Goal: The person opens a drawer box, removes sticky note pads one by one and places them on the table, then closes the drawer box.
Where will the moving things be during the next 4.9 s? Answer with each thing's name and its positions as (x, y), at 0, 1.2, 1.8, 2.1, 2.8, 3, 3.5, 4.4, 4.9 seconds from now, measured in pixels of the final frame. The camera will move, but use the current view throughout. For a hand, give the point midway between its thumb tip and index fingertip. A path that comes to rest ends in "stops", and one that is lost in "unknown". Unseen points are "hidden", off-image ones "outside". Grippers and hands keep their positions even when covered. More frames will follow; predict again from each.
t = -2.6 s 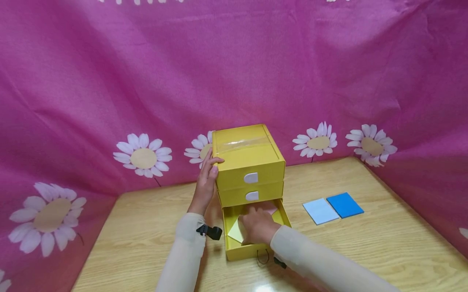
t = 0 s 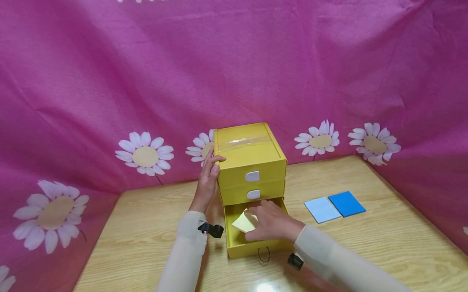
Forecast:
pale yellow sticky note pad: (246, 222) (255, 217) (272, 214) (280, 212) (295, 211) (300, 209) (315, 212) (327, 221) (329, 225)
right hand: (250, 222) (261, 218) (278, 214) (286, 214) (298, 213) (303, 212) (319, 222) (331, 228) (333, 233)

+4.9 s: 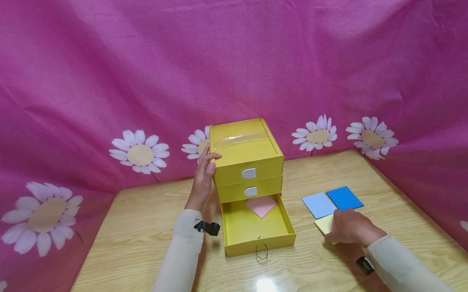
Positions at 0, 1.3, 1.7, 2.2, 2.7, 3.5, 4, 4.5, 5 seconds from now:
pale yellow sticky note pad: (327, 225) (330, 227) (331, 229) (343, 229) stops
right hand: (330, 229) (334, 229) (333, 229) (313, 213) (290, 210) (268, 212) (264, 214) (263, 218) (262, 218)

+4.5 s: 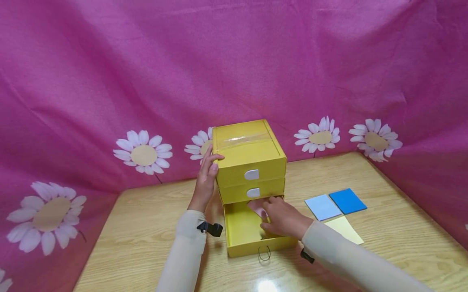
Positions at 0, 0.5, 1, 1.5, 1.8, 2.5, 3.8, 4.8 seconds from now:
pink sticky note pad: (258, 207) (256, 206) (255, 206) (254, 206) (256, 208) (256, 210) (257, 216) (257, 220)

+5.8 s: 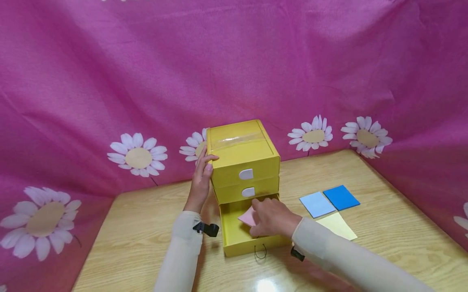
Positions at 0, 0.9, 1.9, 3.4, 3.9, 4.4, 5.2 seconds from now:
pink sticky note pad: (249, 217) (257, 213) (286, 209) (325, 208) (339, 210) (348, 211) (355, 216)
right hand: (257, 220) (266, 216) (292, 209) (328, 212) (339, 216) (348, 217) (355, 219)

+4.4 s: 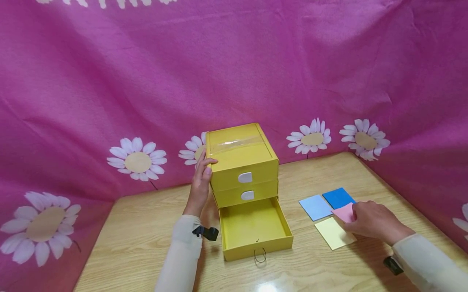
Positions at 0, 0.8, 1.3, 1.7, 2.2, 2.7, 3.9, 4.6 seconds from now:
pink sticky note pad: (344, 213) (352, 217) stops
right hand: (347, 220) (354, 221) (355, 224) (355, 225) (356, 225) (356, 224) (334, 211) (312, 215)

